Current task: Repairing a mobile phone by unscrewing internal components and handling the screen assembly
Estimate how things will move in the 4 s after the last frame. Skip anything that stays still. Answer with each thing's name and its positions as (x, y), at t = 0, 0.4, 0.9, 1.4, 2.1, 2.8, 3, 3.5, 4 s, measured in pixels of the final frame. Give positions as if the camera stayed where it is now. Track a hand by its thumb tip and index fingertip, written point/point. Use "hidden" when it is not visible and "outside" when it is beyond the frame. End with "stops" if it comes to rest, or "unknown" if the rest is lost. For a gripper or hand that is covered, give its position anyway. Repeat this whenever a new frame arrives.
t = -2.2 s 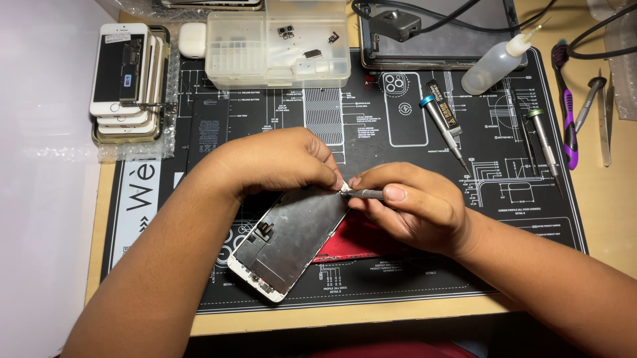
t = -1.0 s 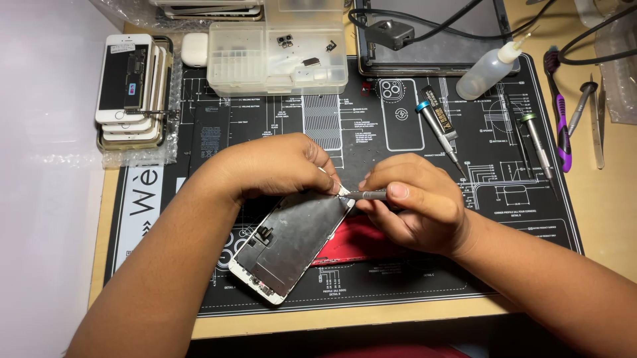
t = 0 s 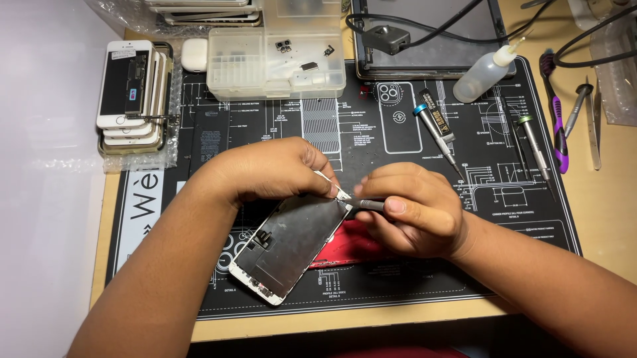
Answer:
red-capped precision screwdriver: (373, 205) (370, 202) (473, 138) (423, 117) (418, 115) (425, 116) (425, 117) (426, 115) (391, 199)
left hand: (329, 189)/(333, 192) (328, 188)/(333, 191) (336, 192)/(336, 198) (328, 190)/(326, 199) (328, 191)/(326, 199) (329, 192)/(325, 200) (328, 191)/(326, 199) (330, 190)/(326, 199) (329, 198)/(328, 205)
right hand: (363, 212)/(382, 205) (360, 209)/(377, 198) (456, 145)/(543, 115) (412, 126)/(459, 78) (410, 122)/(453, 74) (419, 123)/(459, 74) (418, 122)/(459, 75) (418, 121)/(461, 71) (377, 207)/(432, 195)

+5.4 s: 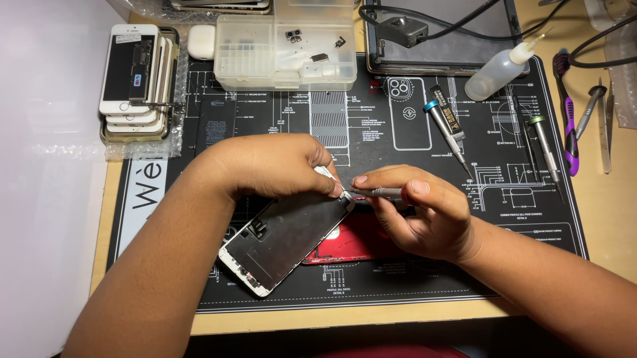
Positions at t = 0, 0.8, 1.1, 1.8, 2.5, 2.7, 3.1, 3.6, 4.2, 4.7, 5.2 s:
red-capped precision screwdriver: (382, 193) (378, 195) (374, 195) (375, 195) (371, 203) (370, 202) (370, 202) (370, 208) (370, 208) (371, 206) (372, 203)
right hand: (367, 200)/(411, 180) (370, 205)/(399, 187) (361, 203)/(389, 188) (359, 206)/(394, 191) (366, 207)/(364, 199) (365, 207)/(368, 198) (361, 205)/(373, 202) (365, 211)/(374, 214) (365, 213)/(375, 216) (370, 215)/(381, 214) (366, 205)/(382, 204)

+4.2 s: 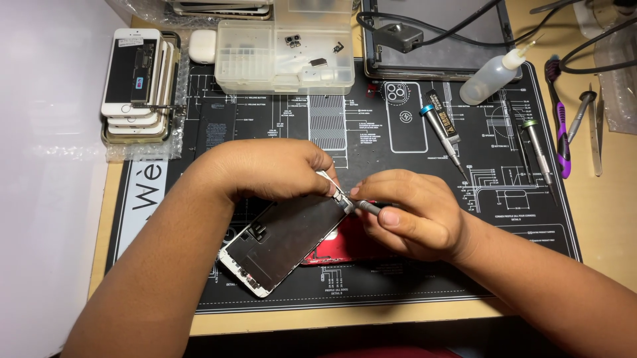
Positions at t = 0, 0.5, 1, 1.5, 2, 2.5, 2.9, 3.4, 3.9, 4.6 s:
white phone screen assembly: (286, 235) (285, 235) (285, 235) (285, 234) (288, 232) (290, 228) (289, 224) (278, 220) (282, 212) (275, 216)
red-capped precision screwdriver: (368, 207) (369, 205) (371, 202) (368, 205) (463, 116) (427, 112) (447, 116) (376, 221) (410, 198) (489, 125)
red phone back housing: (357, 239) (357, 239) (357, 239) (357, 239) (357, 239) (357, 239) (357, 239) (360, 233) (403, 224) (416, 221)
left hand: (329, 184)/(337, 192) (328, 183)/(336, 191) (327, 187)/(336, 194) (328, 185)/(336, 195) (333, 191)/(331, 201) (331, 187)/(340, 190) (322, 197)/(338, 184) (309, 201)/(321, 170) (326, 204)/(298, 191) (319, 219)/(291, 199)
right hand: (364, 212)/(373, 215) (369, 214)/(380, 212) (364, 205)/(381, 203) (359, 208)/(371, 206) (441, 126)/(524, 82) (412, 124)/(460, 72) (436, 129)/(474, 62) (372, 268)/(389, 214) (422, 253)/(429, 205) (496, 115)/(480, 119)

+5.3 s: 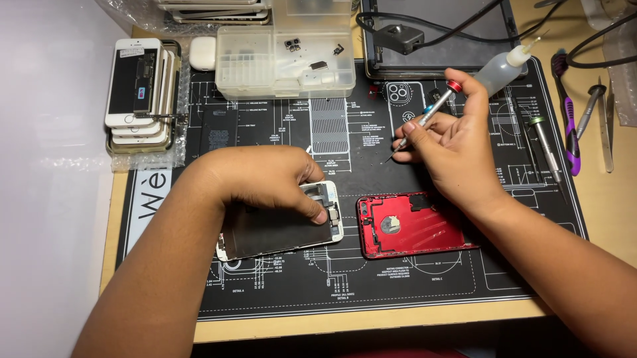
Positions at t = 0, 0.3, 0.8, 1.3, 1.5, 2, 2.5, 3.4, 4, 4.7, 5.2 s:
red-capped precision screwdriver: (423, 120) (421, 123) (424, 119) (424, 120) (425, 118) (431, 125) (387, 219) (366, 219) (366, 218) (357, 226) (358, 226)
left hand: (323, 221)/(292, 201) (323, 222)/(290, 198) (323, 222)/(290, 200) (322, 221)/(292, 203) (322, 220)/(291, 200) (319, 217)/(290, 199) (327, 214)/(297, 199) (326, 215)/(296, 199) (325, 216)/(297, 200) (322, 211)/(309, 208) (322, 214)/(303, 208)
right hand: (408, 127)/(444, 79) (406, 128)/(442, 83) (408, 127)/(446, 74) (410, 124)/(448, 73) (410, 124)/(449, 73) (415, 137)/(468, 74) (388, 226)/(370, 208) (365, 225)/(389, 211) (364, 225)/(389, 208) (350, 229)/(359, 218) (359, 232)/(354, 231)

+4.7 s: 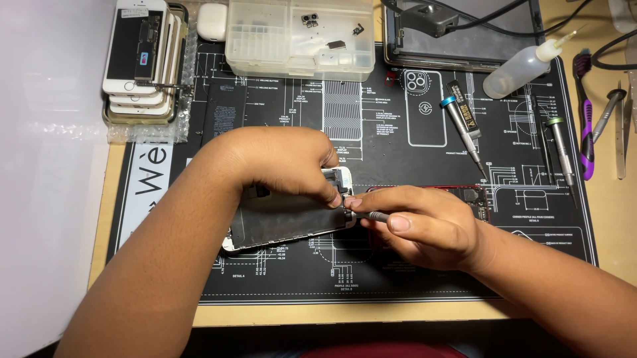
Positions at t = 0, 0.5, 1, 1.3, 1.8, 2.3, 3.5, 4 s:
red-capped precision screwdriver: (376, 216) (375, 216) (374, 221) (371, 224) (375, 225) (376, 222) (444, 100) (444, 103)
left hand: (332, 199)/(318, 195) (332, 201)/(311, 195) (333, 201)/(312, 195) (335, 201)/(312, 196) (334, 204)/(312, 196) (332, 204)/(309, 196) (335, 207)/(305, 189) (335, 207)/(305, 189)
right hand: (365, 218)/(382, 208) (373, 222)/(373, 221) (372, 226)/(371, 223) (380, 238)/(363, 206) (376, 239)/(378, 240) (375, 237)/(383, 238) (440, 102)/(481, 58) (438, 105)/(478, 59)

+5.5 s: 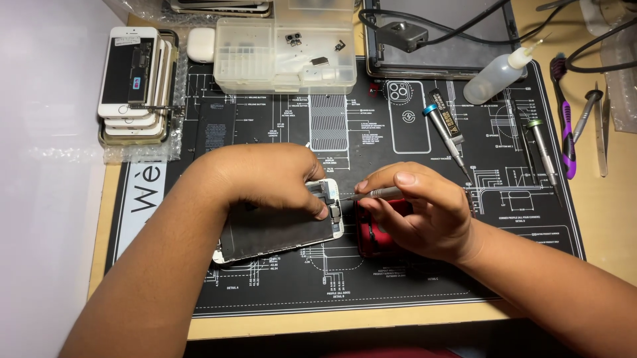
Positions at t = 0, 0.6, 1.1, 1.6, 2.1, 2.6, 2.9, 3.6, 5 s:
red-capped precision screwdriver: (378, 193) (370, 195) (407, 139) (404, 134) (407, 134) (400, 137) (402, 139) (398, 141) (409, 128)
right hand: (366, 203)/(405, 177) (361, 201)/(388, 177) (398, 152)/(436, 96) (401, 135)/(427, 84) (397, 138)/(421, 87) (384, 144)/(408, 91) (387, 142)/(412, 90) (384, 149)/(402, 95) (402, 132)/(432, 81)

